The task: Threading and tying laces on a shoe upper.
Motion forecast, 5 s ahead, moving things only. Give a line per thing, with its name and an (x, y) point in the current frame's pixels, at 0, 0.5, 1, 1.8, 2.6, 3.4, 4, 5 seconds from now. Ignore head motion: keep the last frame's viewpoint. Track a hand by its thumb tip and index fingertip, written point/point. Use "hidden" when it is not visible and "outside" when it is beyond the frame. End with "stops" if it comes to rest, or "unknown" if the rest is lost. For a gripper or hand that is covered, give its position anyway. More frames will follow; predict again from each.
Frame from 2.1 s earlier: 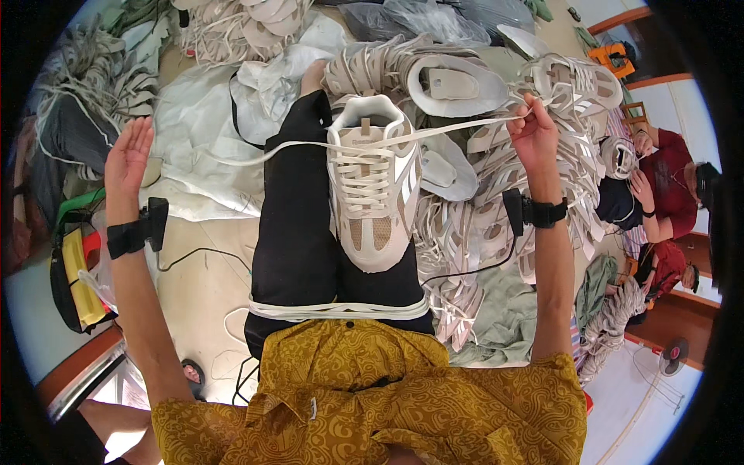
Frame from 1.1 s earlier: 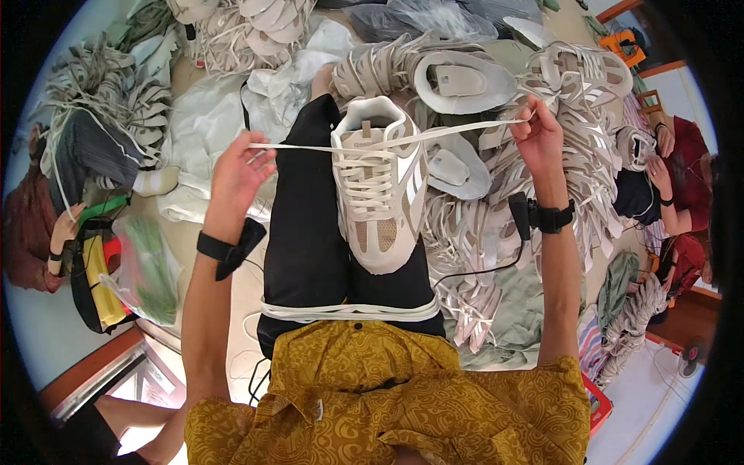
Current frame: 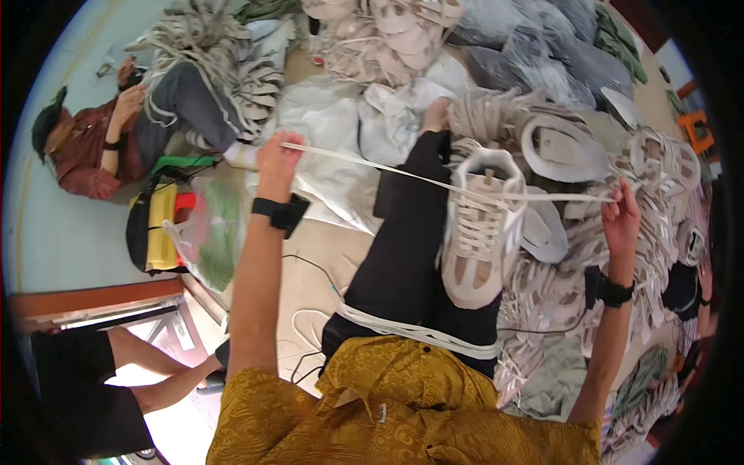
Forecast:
beige and white laced shoe upper: (481, 228) (481, 228) (481, 228) (480, 228) (480, 231) (490, 233) (504, 237) (489, 234)
left hand: (278, 133)/(283, 132) (358, 135)/(365, 131) (444, 168)/(447, 161) (447, 186)/(449, 182) (447, 188)/(440, 188) (466, 185)/(464, 181) (526, 69)/(523, 85) (480, 188)/(481, 190)
right hand: (628, 188)/(619, 177) (613, 169)/(601, 166) (652, 191)/(632, 198) (638, 207)/(619, 211) (623, 215)/(607, 203) (615, 221)/(599, 213) (599, 214)/(584, 208) (511, 203)/(515, 202)

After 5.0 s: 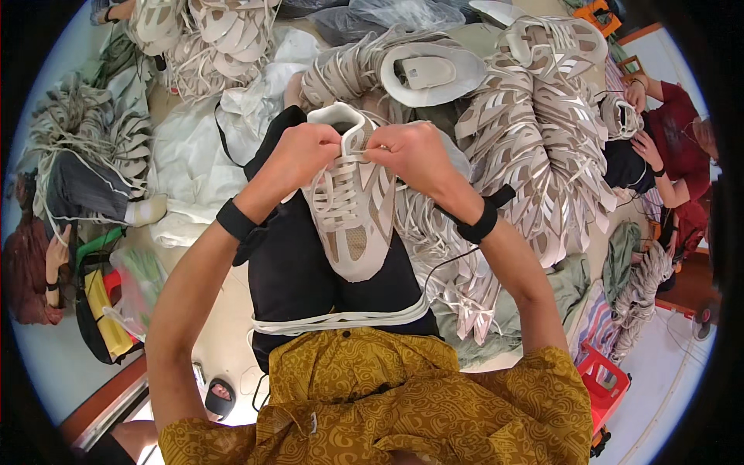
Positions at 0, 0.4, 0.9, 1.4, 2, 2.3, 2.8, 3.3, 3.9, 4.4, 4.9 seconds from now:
flat cream shoelace: (341, 172) (342, 173) (342, 176) (341, 177) (330, 166) (329, 169) (322, 172) (332, 173) (334, 175) (333, 176) (348, 174)
left hand: (332, 151)/(338, 152) (336, 153)/(341, 158) (337, 152)/(345, 154) (340, 155)/(344, 159) (252, 121)/(251, 122) (222, 87)/(221, 84) (307, 12)/(298, 16) (296, 108)/(293, 113) (314, 113)/(316, 121) (331, 70)/(333, 79) (332, 161)/(332, 149)
right hand: (371, 153)/(378, 150) (374, 160)/(380, 160) (365, 154)/(368, 153) (368, 143)/(360, 137) (360, 118)/(347, 102) (342, 121)/(334, 112) (294, 122)/(288, 118) (322, 96)/(315, 105) (331, 81)/(317, 85) (323, 94)/(316, 100) (322, 102)/(326, 110)

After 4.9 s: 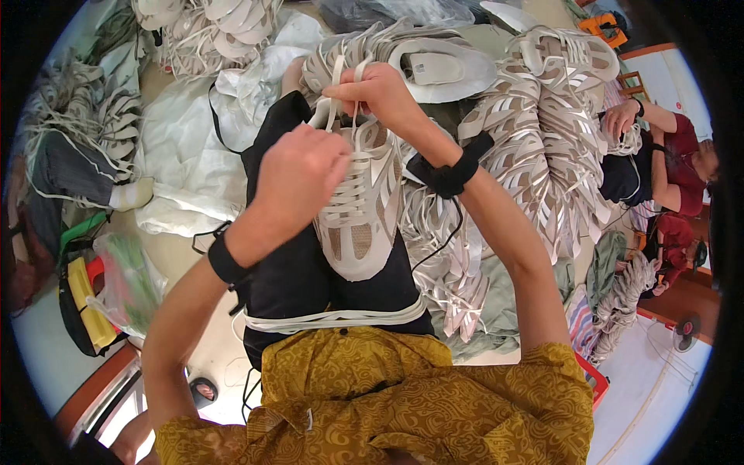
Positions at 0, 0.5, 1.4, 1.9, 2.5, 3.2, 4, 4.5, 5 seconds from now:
beige and white laced shoe upper: (359, 198) (359, 198) (361, 189) (361, 177) (360, 164) (363, 183) (361, 197) (363, 196) (354, 188)
flat cream shoelace: (355, 170) (360, 170) (353, 160) (353, 160) (352, 167) (357, 161) (352, 171) (354, 169) (342, 184)
left hand: (340, 155)/(341, 143) (349, 150)/(346, 143) (339, 143)/(342, 135) (349, 134)/(353, 129) (342, 124)/(347, 120) (342, 143)/(349, 141) (304, 153)/(314, 144) (320, 168)/(331, 149) (310, 115)/(319, 102)
right hand: (332, 91)/(335, 100) (343, 89)/(329, 81) (319, 91)/(306, 89) (311, 83)/(302, 79) (310, 61)/(295, 63) (379, 68)/(371, 48) (376, 161)/(352, 131) (374, 151)/(358, 112) (385, 187)/(389, 152)

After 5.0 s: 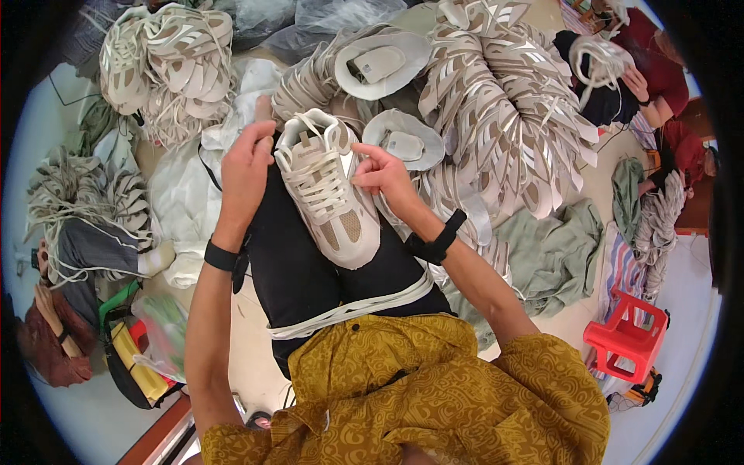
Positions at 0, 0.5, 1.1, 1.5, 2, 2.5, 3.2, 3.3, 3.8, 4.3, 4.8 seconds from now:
beige and white laced shoe upper: (328, 189) (328, 190) (326, 194) (335, 187) (325, 198) (330, 210) (344, 163) (352, 146) (433, 122) (357, 171) (336, 194)
left hand: (268, 142)/(272, 129) (291, 136)/(295, 136) (282, 149)/(285, 160) (297, 139)/(295, 152) (277, 156)/(280, 166) (270, 179)/(275, 176) (228, 196)/(244, 187) (230, 197)/(245, 189) (225, 198)/(239, 191) (287, 157)/(285, 128) (308, 217)/(312, 208)
right hand: (356, 180)/(352, 150) (376, 220)/(373, 198) (358, 236)/(358, 203) (368, 227)/(368, 202) (346, 217)/(341, 192) (362, 221)/(343, 193) (382, 150)/(359, 137) (394, 129)/(371, 119) (461, 107)/(442, 92) (407, 166)/(379, 138) (379, 200)/(364, 183)

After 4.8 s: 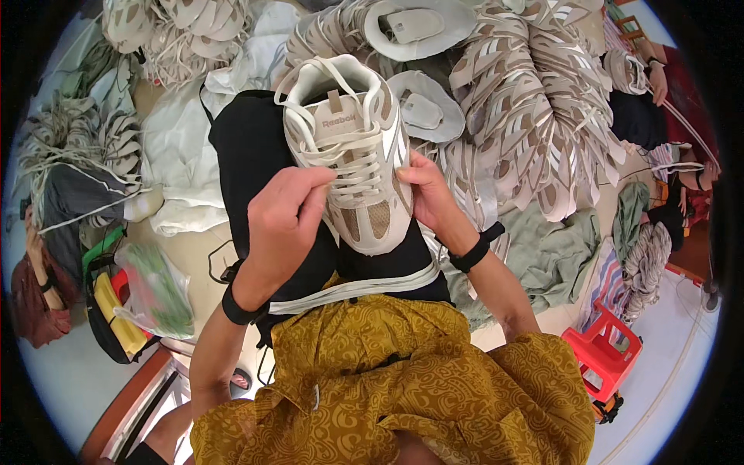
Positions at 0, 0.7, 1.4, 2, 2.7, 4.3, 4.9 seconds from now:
beige and white laced shoe upper: (349, 157) (350, 157) (347, 160) (352, 154) (377, 89) outside outside
flat cream shoelace: (346, 149) (350, 147) (343, 145) (353, 134) (353, 134) hidden hidden
left hand: (319, 183)/(325, 173) (329, 209)/(342, 174) (332, 212)/(347, 180) (327, 210)/(340, 179) (290, 215)/(301, 197) (276, 229)/(286, 213) (255, 238)/(265, 219)
right hand: (397, 171)/(382, 148) (393, 158)/(387, 151) (376, 143)/(355, 138) (416, 138)/(410, 118) (430, 66)/(401, 30) (392, 130)/(395, 132) (424, 100)/(425, 88)

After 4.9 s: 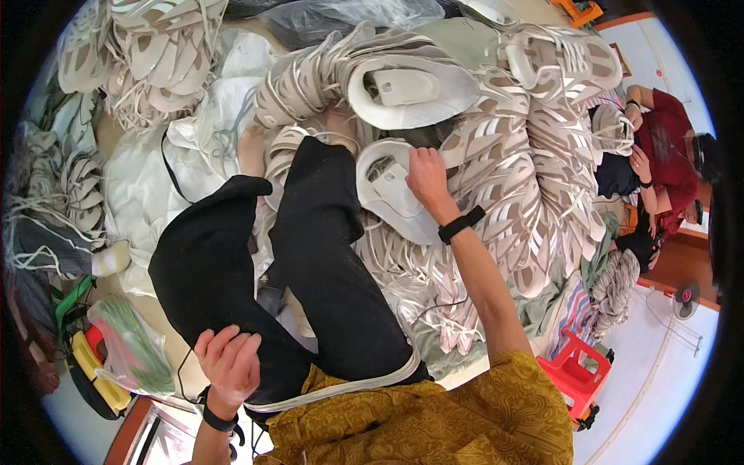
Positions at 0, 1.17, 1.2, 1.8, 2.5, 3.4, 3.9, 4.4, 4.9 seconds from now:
short stack of unlaced shoe uppers: (398, 188) (455, 171) (457, 165) (420, 103) (424, 114) (424, 108) (426, 109) (418, 108) (419, 106)
stack of laced beige shoe uppers: (285, 157) (285, 157) (285, 157) (285, 157) (285, 157) (285, 157) (295, 171) (265, 187) (130, 248)
left hand: (247, 352)/(256, 338) (253, 342)/(258, 333) (254, 341)/(259, 332) (255, 355)/(261, 344) (256, 348)/(262, 340) (312, 191)/(314, 197) (321, 163)/(315, 179) (239, 187)/(244, 183) (75, 257)/(90, 225)
right hand: (410, 169)/(412, 156) (480, 116)/(465, 104) (485, 110)/(469, 97) (395, 65)/(395, 64) (452, 83)/(440, 67) (462, 72)/(453, 62) (461, 76)/(451, 63) (457, 75)/(448, 64) (454, 71)/(447, 66)

